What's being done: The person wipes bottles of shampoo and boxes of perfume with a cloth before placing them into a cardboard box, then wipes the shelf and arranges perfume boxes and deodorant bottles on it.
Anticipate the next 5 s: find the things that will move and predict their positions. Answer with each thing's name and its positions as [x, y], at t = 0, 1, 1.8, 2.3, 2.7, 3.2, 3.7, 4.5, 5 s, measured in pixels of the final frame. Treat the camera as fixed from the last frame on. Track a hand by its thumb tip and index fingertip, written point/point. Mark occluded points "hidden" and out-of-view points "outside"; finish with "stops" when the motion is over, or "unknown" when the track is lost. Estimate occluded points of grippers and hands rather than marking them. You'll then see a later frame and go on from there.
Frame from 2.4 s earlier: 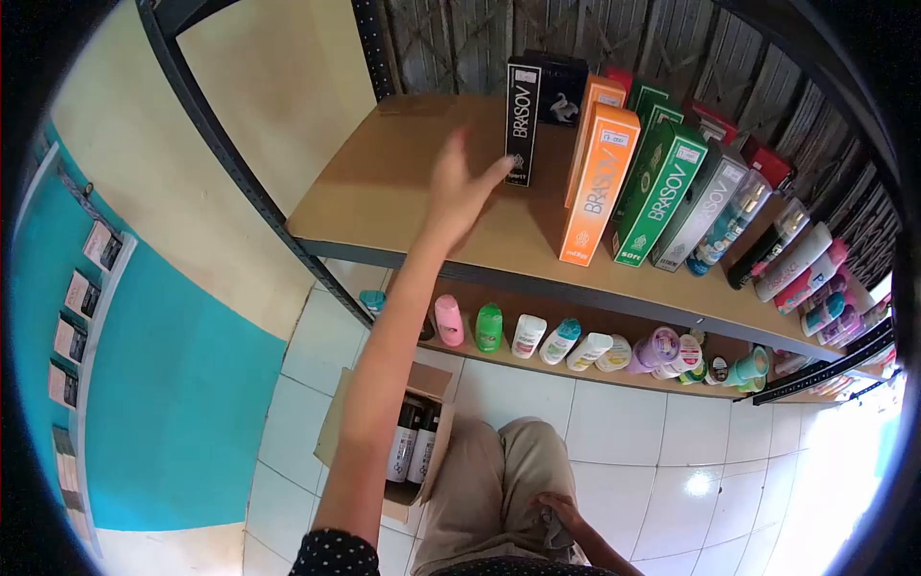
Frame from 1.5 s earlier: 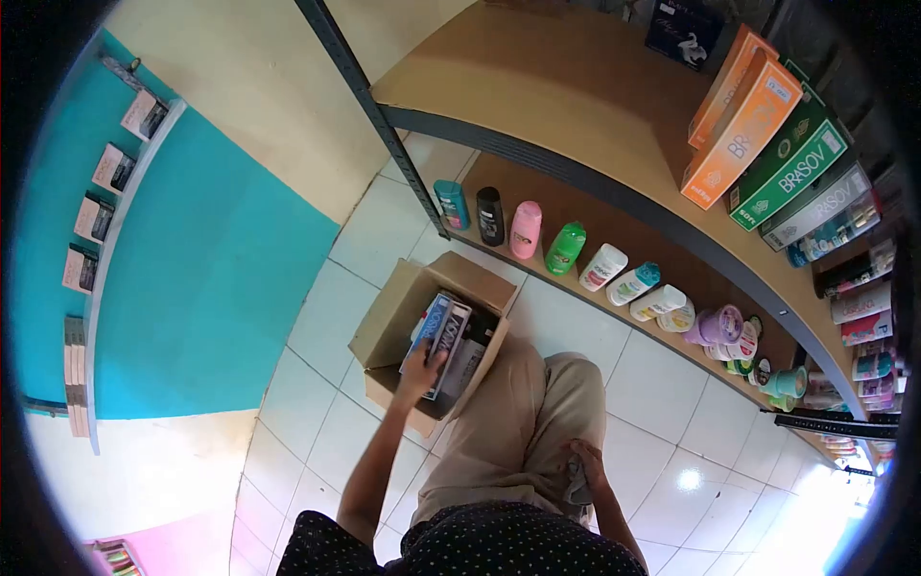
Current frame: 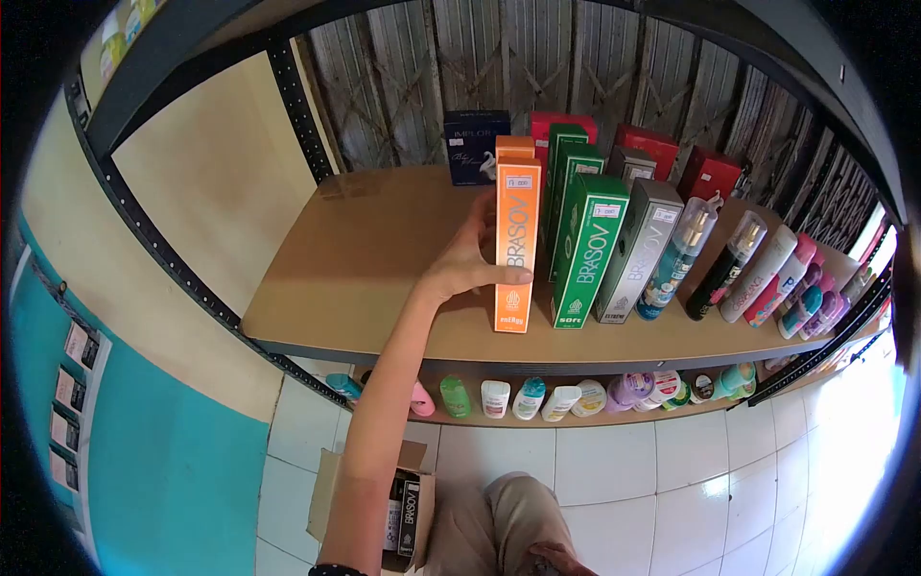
pair of orange Brasov perfume boxes: [515, 238] [355, 497] [383, 505] [381, 499] [386, 518] stops
bunch of green Brasov perfume boxes: [581, 238] [581, 238] [581, 238] [581, 238] [581, 238] [581, 238] [582, 234] [549, 222] [334, 442]
grey-blue cloth: hidden [553, 574] outside [515, 518] [596, 518] [580, 354] [544, 370] [521, 375] [392, 548]
left hand: [531, 280]/[496, 186] [370, 512]/[343, 482] [401, 523]/[362, 503] [398, 522]/[361, 508] [426, 425]/[380, 379] [522, 167]/[533, 149] [562, 205]/[569, 181] [536, 229]/[553, 198] [325, 448]/[325, 411]
right hand: [536, 543]/[528, 545] [534, 549]/[527, 554] [533, 549]/[524, 555] [504, 482]/[490, 460] [581, 471]/[585, 457] [555, 329]/[614, 267] [547, 298]/[600, 264] [525, 285]/[552, 270] [340, 497]/[350, 472]

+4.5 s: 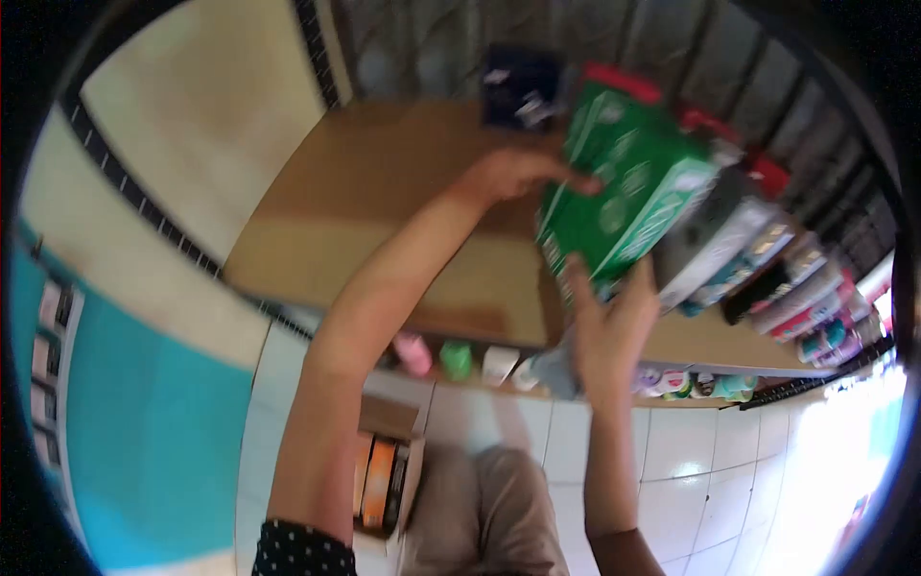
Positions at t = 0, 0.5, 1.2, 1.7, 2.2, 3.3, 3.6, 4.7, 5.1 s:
bunch of green Brasov perfume boxes: [619, 190] [322, 426] [368, 477] [366, 476] [393, 489] stops
silver Brasov perfume box: [712, 245] [712, 245] [712, 245] [712, 245] [712, 245] [437, 465] [370, 482] [359, 477] [359, 477]
silver Brasov perfume box: [720, 155] [720, 155] [720, 155] [720, 155] [720, 155] [297, 406] [345, 474] stops
teal body mist bottle: [738, 268] [738, 268] [738, 268] [738, 268] [738, 268] [738, 268] [738, 268] [732, 263] [402, 500]
grey-blue cloth: [558, 369] [387, 546] [419, 536] [497, 544] [669, 373] [473, 550] [411, 549] [681, 365] [454, 575]
left hand: [604, 194]/[619, 160] [312, 435]/[314, 383] [361, 474]/[353, 468] [359, 472]/[328, 463] [553, 312]/[541, 224] [311, 444]/[300, 385] [348, 494]/[338, 477] [339, 489]/[318, 471] [415, 522]/[401, 499]
right hand: [579, 261]/[611, 247] [330, 489]/[341, 459] [366, 504]/[393, 505] [443, 495]/[447, 498] [672, 323]/[722, 299] [430, 505]/[442, 488] [363, 514]/[382, 504] [691, 298]/[716, 292] [409, 546]/[421, 521]

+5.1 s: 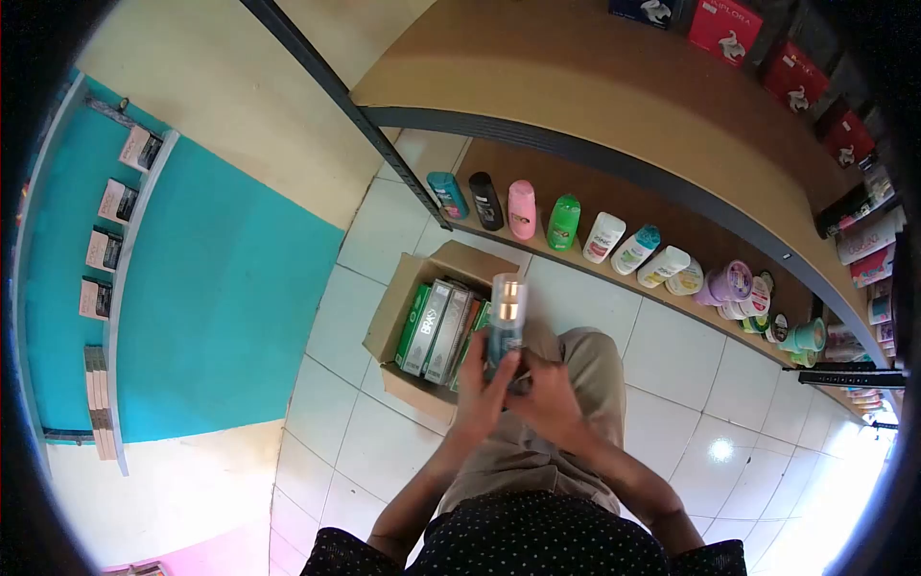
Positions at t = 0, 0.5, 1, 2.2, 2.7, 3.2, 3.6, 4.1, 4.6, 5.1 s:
teal body mist bottle: [505, 328] [473, 328] [463, 330] stops
black body mist bottle: [853, 204] [853, 204] [857, 204] [414, 311] [411, 311] [399, 318] [399, 318] [399, 318] hidden hidden
grey-blue cloth: [535, 432] [618, 428] [816, 290] [616, 410] [766, 154] [632, 58] [624, 48] outside [586, 79] [790, 180]
left hand: [512, 357]/[501, 332] [477, 341]/[454, 330] [474, 350]/[444, 326] [415, 328]/[400, 313] [422, 330]/[396, 313] [351, 90]/[327, 94] [342, 80]/[346, 91] [341, 84]/[347, 91] [343, 81]/[337, 98] [346, 83]/[327, 101]
right hand: [498, 386]/[515, 363] [593, 380]/[598, 368] [841, 233]/[864, 244] [620, 321]/[615, 315] [764, 179]/[782, 164] [643, 70]/[649, 60] [609, 77]/[617, 51] [484, 3]/outside [570, 108]/[565, 77] [780, 199]/[795, 183]

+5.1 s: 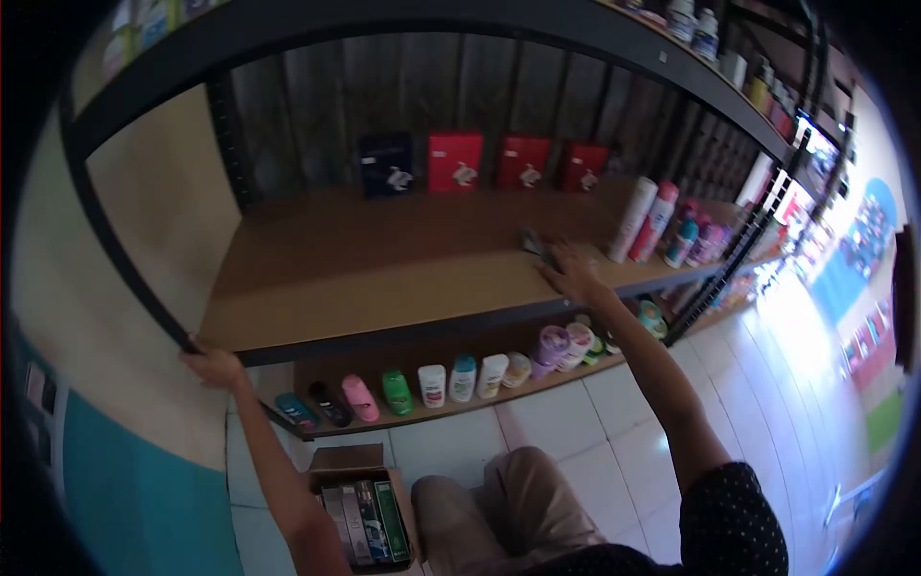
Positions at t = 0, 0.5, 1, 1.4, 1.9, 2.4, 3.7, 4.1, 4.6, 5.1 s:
grey-blue cloth: [541, 248] [541, 243] [445, 264] [364, 193] [375, 189] [427, 269] [519, 263] [512, 215] [438, 174] [498, 218]
navy Implora perfume box: [386, 166] [386, 166] [346, 170] [299, 169] [290, 170] [342, 179] [336, 216] stops
pink Implora perfume box: [455, 163] [455, 163] [455, 163] [455, 163] [455, 163] [455, 163] [456, 175] [461, 219] [457, 217] [449, 233]
left hand: [191, 333]/[178, 351] [370, 169]/[339, 160] [346, 171]/[326, 166] [305, 174]/[277, 177] [300, 177]/[266, 182] [334, 181]/[315, 173] [459, 165]/[458, 142] [458, 214]/[456, 174] [462, 230]/[413, 198] [430, 239]/[407, 217]
right hand: [539, 268]/[547, 245] [544, 266]/[548, 237] [455, 307]/[440, 273] [336, 214]/[350, 199] [342, 201]/[355, 189] [453, 328]/[427, 289] [523, 313]/[514, 283] [504, 241]/[497, 224] [445, 204]/[436, 199] [496, 233]/[478, 227]

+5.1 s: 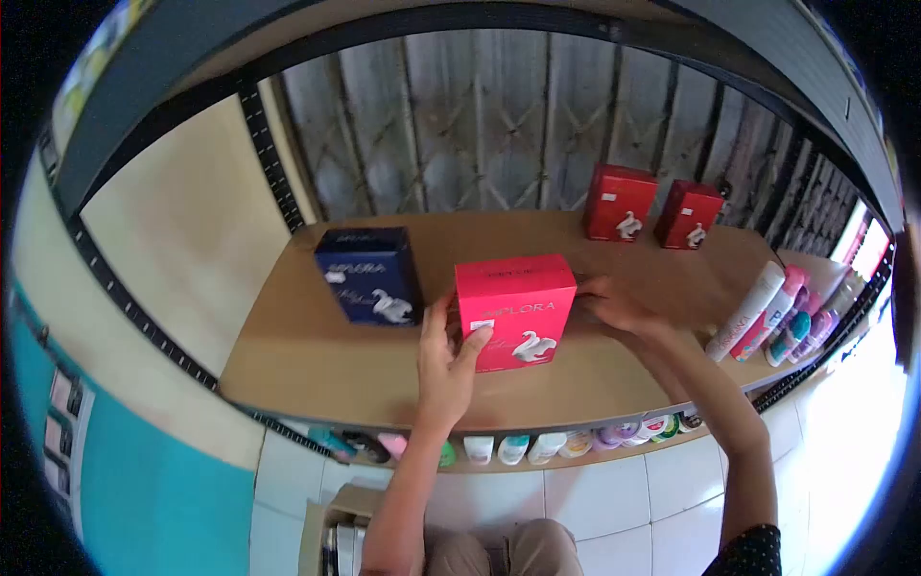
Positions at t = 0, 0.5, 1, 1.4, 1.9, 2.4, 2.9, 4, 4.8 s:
grey-blue cloth: [583, 285] [608, 306] [610, 304] [617, 303] [643, 289] [497, 249] [574, 247] [674, 298] [673, 293]
pink Implora perfume box: [514, 312] [335, 328] stops
red Implora perfume box: [619, 203] [619, 203] [619, 203] [607, 212] [551, 311] [545, 319] [526, 328] [484, 324] [484, 324]
red Implora perfume box: [688, 215] [688, 215] [688, 215] [688, 215] [688, 215] [688, 215] [688, 215] [628, 277] [634, 280]
left hand: [484, 329]/[459, 291] [302, 345]/[289, 313] [611, 203]/[581, 166] [606, 214]/[584, 195] [543, 329]/[509, 291] [524, 344]/[500, 313] [501, 348]/[478, 314] [598, 405]/[557, 364] [621, 312]/[584, 273]
right hand: [577, 306]/[556, 293] [625, 336]/[603, 320] [627, 336]/[604, 319] [629, 334]/[608, 318] [644, 315]/[628, 297] [524, 276]/[509, 267] [580, 264]/[568, 249] [638, 275]/[619, 231] [645, 305]/[665, 281]

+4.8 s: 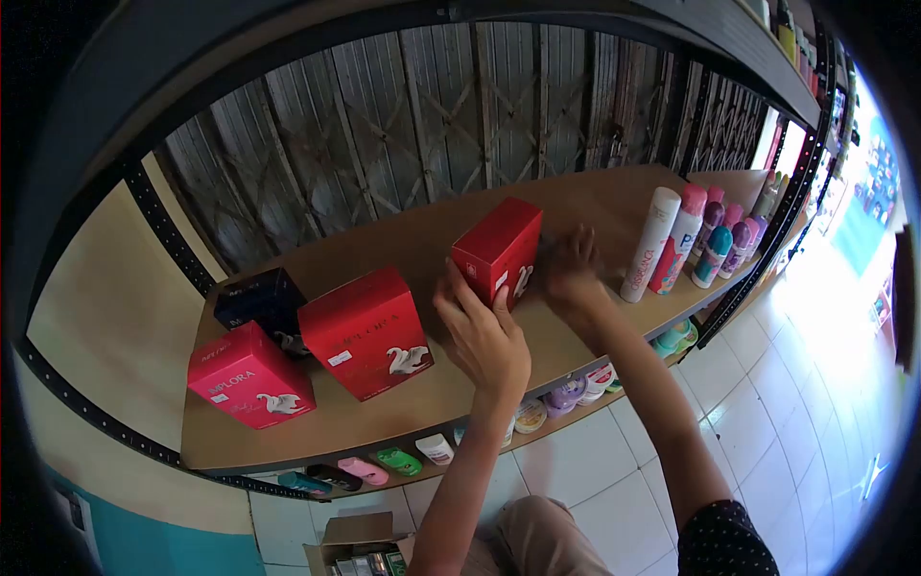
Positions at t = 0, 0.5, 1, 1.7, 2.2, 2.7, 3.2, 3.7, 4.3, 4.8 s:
grey-blue cloth: [573, 248] [563, 231] [610, 412] [514, 309] [259, 310] [222, 294] hidden hidden hidden [285, 237]
navy Implora perfume box: [262, 305] [262, 305] [262, 305] [262, 305] [262, 305] [262, 305] [262, 305] [262, 305] [262, 305] [256, 326]
pink Implora perfume box: [250, 376] [250, 376] [250, 376] [250, 376] [253, 384] [187, 302] [330, 215] [300, 224] [298, 221] [279, 245]
red Implora perfume box: [499, 252] [494, 253] [500, 254] [474, 270] stops
left hand: [501, 286]/[449, 260] [493, 288]/[445, 261] [482, 269]/[446, 245] [327, 466]/[252, 446] [202, 413]/[221, 385] [192, 426]/[212, 391] [203, 418]/[213, 393] [212, 413]/[212, 393] stops
right hand: [546, 267]/[562, 238] [529, 243]/[524, 225] [611, 425]/[599, 420] [472, 321]/[462, 284] [237, 381]/[216, 352] [218, 328]/[166, 250] [328, 210]/[317, 172] [300, 232]/[286, 197] [303, 228]/[292, 194] [237, 303]/[249, 263]

